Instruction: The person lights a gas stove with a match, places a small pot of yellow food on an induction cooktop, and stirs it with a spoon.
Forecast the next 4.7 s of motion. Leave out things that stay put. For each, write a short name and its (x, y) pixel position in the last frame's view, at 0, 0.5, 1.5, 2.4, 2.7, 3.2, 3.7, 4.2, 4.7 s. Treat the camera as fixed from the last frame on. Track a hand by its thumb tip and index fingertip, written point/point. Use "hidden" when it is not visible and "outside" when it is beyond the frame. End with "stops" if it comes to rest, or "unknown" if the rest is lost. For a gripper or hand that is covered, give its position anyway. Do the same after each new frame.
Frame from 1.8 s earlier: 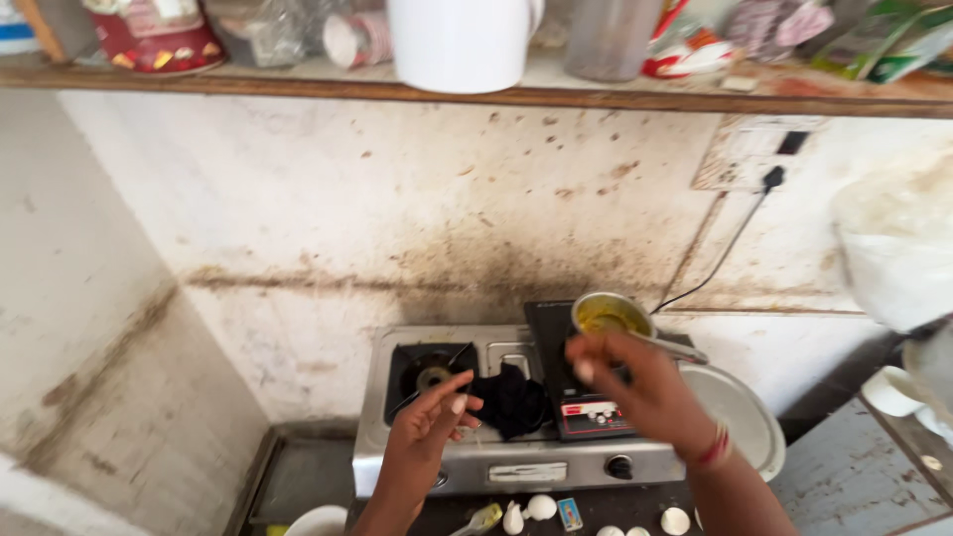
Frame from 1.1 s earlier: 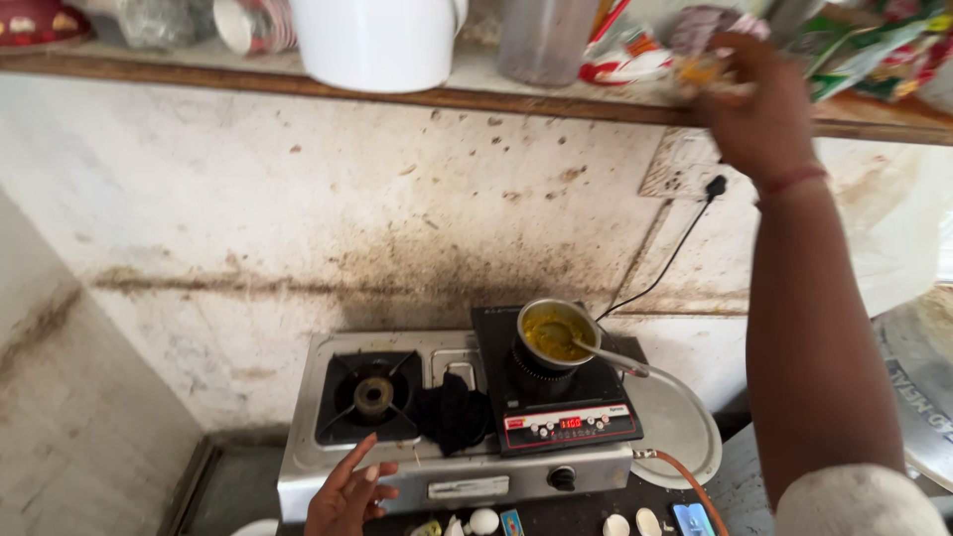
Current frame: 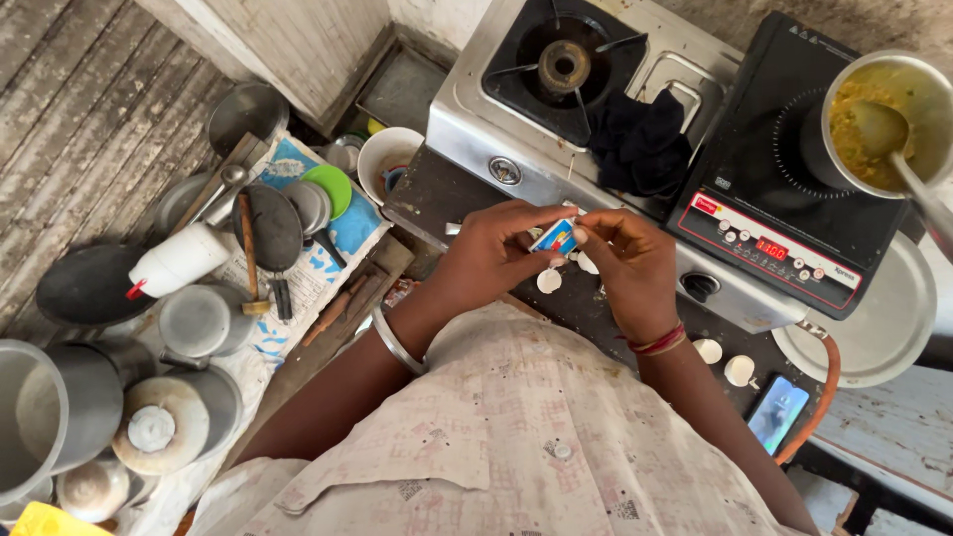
blue matchbox: (555, 238) (476, 281) (455, 280) (457, 276) (471, 309) stops
matchstick: (575, 220) (562, 243) (500, 286) (545, 202) (551, 153) (556, 131) (562, 133) stops
gas stove knob: (505, 170) (505, 170) (505, 170) (505, 170) (505, 170) (448, 197) (471, 204) (475, 207) (478, 209)
left hand: (562, 265)/(575, 209) (486, 308)/(489, 262) (466, 316)/(482, 278) (472, 309)/(482, 278) (470, 325)/(491, 303) (481, 240)/(470, 231) (478, 234)/(475, 234) (477, 237)/(473, 236) (482, 229)/(480, 237)
right hand: (577, 237)/(577, 226) (584, 252)/(584, 243) (510, 295)/(511, 282) (564, 208)/(567, 199) (573, 156)/(573, 149) (566, 140)/(569, 138) stops

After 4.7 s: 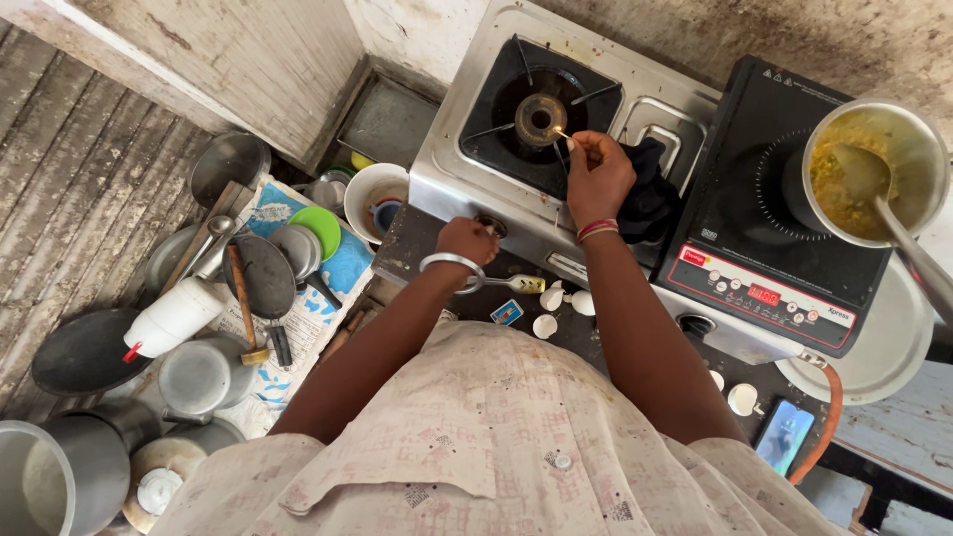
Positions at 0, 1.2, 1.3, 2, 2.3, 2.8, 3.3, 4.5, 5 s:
matchstick: (564, 136) (607, 136) (625, 133) (602, 154) (602, 154) (602, 154) hidden hidden hidden
gas stove knob: (490, 226) (474, 237) stops
dark cloth: (648, 194) (648, 194) (648, 194) (648, 194) (648, 194) (629, 208) (618, 234) (854, 200) (818, 210)
small steel pot of yellow food: (873, 174) (873, 174) (873, 174) (873, 174) (873, 174) (873, 174) (873, 174) (818, 184) (815, 179)
left hand: (492, 234)/(491, 242) (484, 273)/(489, 305) (482, 276)/(486, 308) (525, 283)/(521, 315) (521, 293)/(508, 301) (582, 235)/(589, 207) (550, 209)/(569, 203) (804, 166)/(804, 146) (804, 180)/(760, 159)
right hand: (572, 140)/(576, 140) (604, 134)/(611, 133) (626, 127)/(638, 130) (901, 348)/(894, 341) (879, 352)/(844, 332) (793, 329)/(754, 325) (804, 347)/(766, 340) outside (834, 382)/(853, 364)

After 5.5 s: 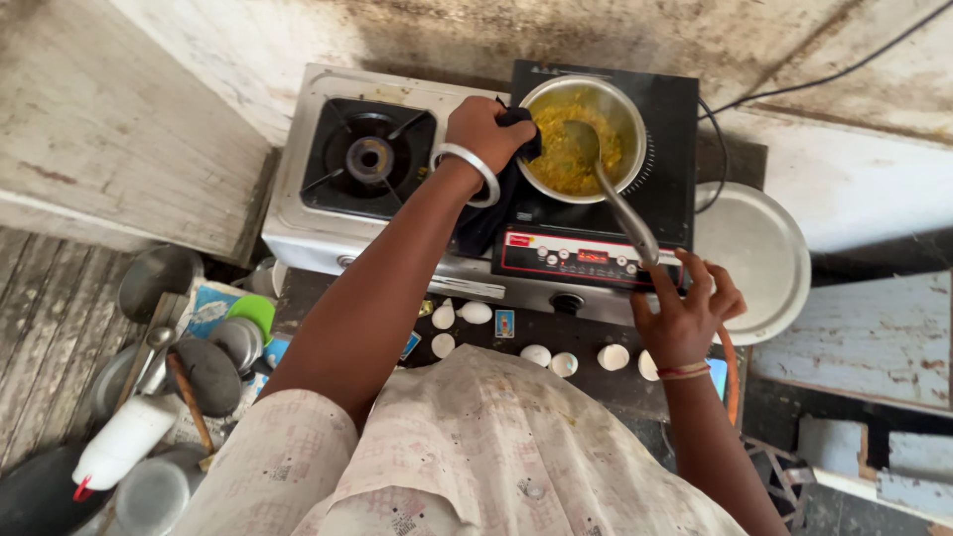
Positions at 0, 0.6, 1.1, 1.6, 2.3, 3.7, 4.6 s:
dark cloth: (503, 167) (365, 225) (355, 216) (303, 228) (221, 253) (294, 200) (292, 204)
small steel pot of yellow food: (581, 138) (351, 148) (350, 140) (353, 128) (353, 128) (358, 154) (355, 154)
long steel spoon: (610, 194) (610, 194) (610, 194) (610, 194) (610, 194) (404, 174) (378, 180)
left hand: (531, 128)/(503, 145) (317, 166)/(314, 174) (321, 161)/(313, 170) (266, 208)/(269, 228) (199, 252)/(221, 265) (313, 167)/(311, 167) (313, 167)/(308, 161)
right hand: (644, 292)/(650, 272) (565, 310)/(602, 284) (500, 303)/(530, 274) (446, 289)/(456, 263) (430, 241)/(446, 198) (363, 195)/(354, 179) (349, 211)/(331, 200)

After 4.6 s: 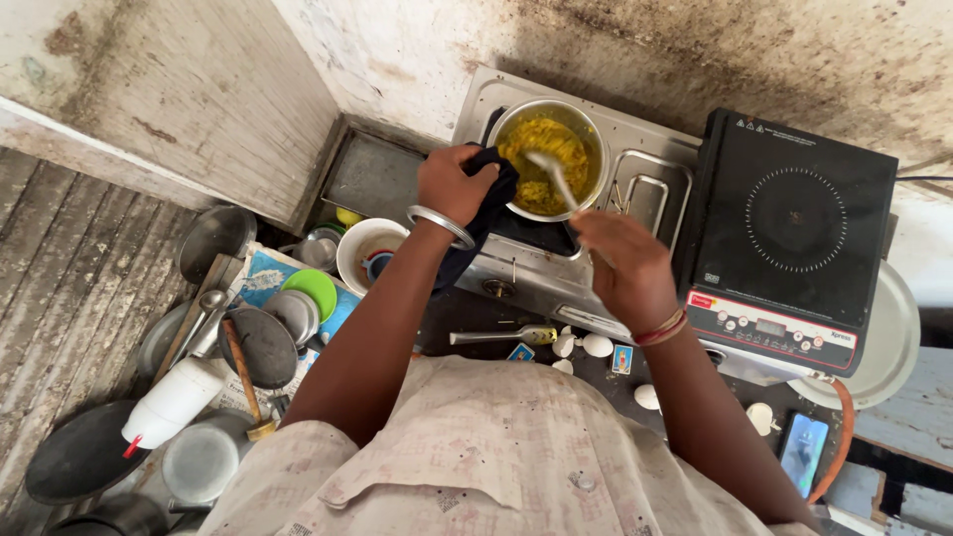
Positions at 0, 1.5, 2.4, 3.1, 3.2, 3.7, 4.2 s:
dark cloth: (481, 208) (485, 197) (487, 200) (490, 198) (490, 198) (492, 185) (487, 205)
long steel spoon: (567, 194) (573, 192) (601, 189) (603, 196) (607, 192) (586, 207) (596, 197)
right hand: (590, 240)/(580, 227) (611, 220)/(596, 200) (621, 187)/(610, 183) (626, 201)/(616, 186) (635, 197)/(626, 180) (598, 214)/(599, 219) (609, 212)/(598, 218)

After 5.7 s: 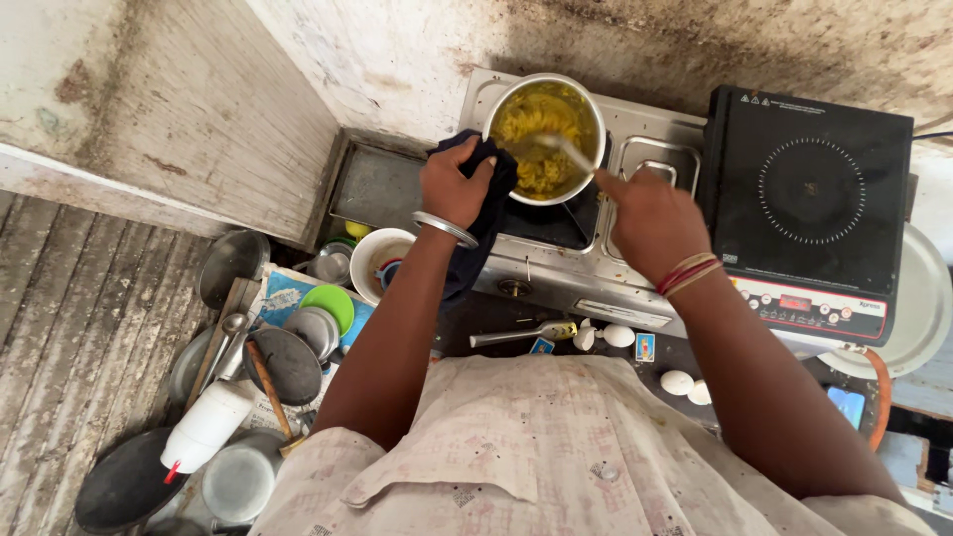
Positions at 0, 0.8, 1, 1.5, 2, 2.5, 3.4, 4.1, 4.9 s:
dark cloth: (488, 205) (489, 201) (491, 200) (491, 193) (491, 195) (494, 192) (499, 174) (500, 165) (450, 131)
long steel spoon: (579, 159) (566, 190) (593, 166) (576, 198) (577, 159) (590, 190) (580, 179) (582, 144) (567, 180)
left hand: (491, 157)/(476, 136) (495, 153)/(488, 138) (496, 152)/(486, 135) (494, 149)/(487, 134) (495, 149)/(487, 135) (495, 150)/(487, 135) (497, 151)/(491, 139) (502, 152)/(492, 136) (509, 153)/(501, 128)
right hand: (626, 211)/(597, 178) (623, 229)/(591, 204) (632, 212)/(606, 184) (625, 233)/(596, 204) (608, 215)/(588, 191) (625, 218)/(617, 207) (632, 180)/(611, 183) (623, 176)/(626, 169) (618, 203)/(599, 182)

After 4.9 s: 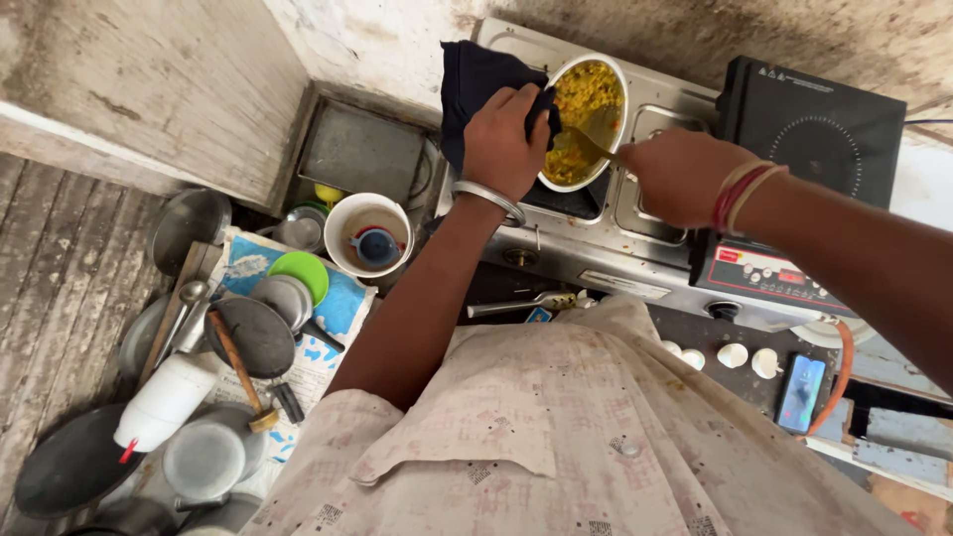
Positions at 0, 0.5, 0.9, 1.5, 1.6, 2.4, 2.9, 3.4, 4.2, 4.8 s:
dark cloth: (479, 86) (482, 91) (508, 125) (515, 150) (517, 155) (512, 150) (507, 150) (505, 149) (503, 115) (493, 55)
small steel pot of yellow food: (582, 122) (580, 124) (572, 116) (575, 105) (576, 107) (573, 114) (571, 108) (569, 109) (567, 104) (577, 110)
long steel spoon: (600, 149) (604, 151) (598, 168) (624, 147) (634, 137) (622, 131) (607, 123) (604, 141) (618, 127) (614, 146)
left hand: (541, 115)/(535, 86) (538, 118)/(532, 91) (529, 115)/(513, 93) (524, 113)/(507, 90) (524, 114)/(508, 93) (522, 119)/(503, 89) (517, 122)/(500, 89) (512, 120)/(501, 92) (517, 105)/(510, 73) (548, 87)/(552, 59)
right hand: (655, 175)/(633, 152) (653, 183)/(628, 147) (627, 192)/(599, 176) (672, 206)/(650, 158) (666, 208)/(647, 162) (665, 195)/(643, 148) (624, 182)/(612, 139) (646, 191)/(621, 158) (653, 175)/(630, 127) (654, 185)/(632, 147)

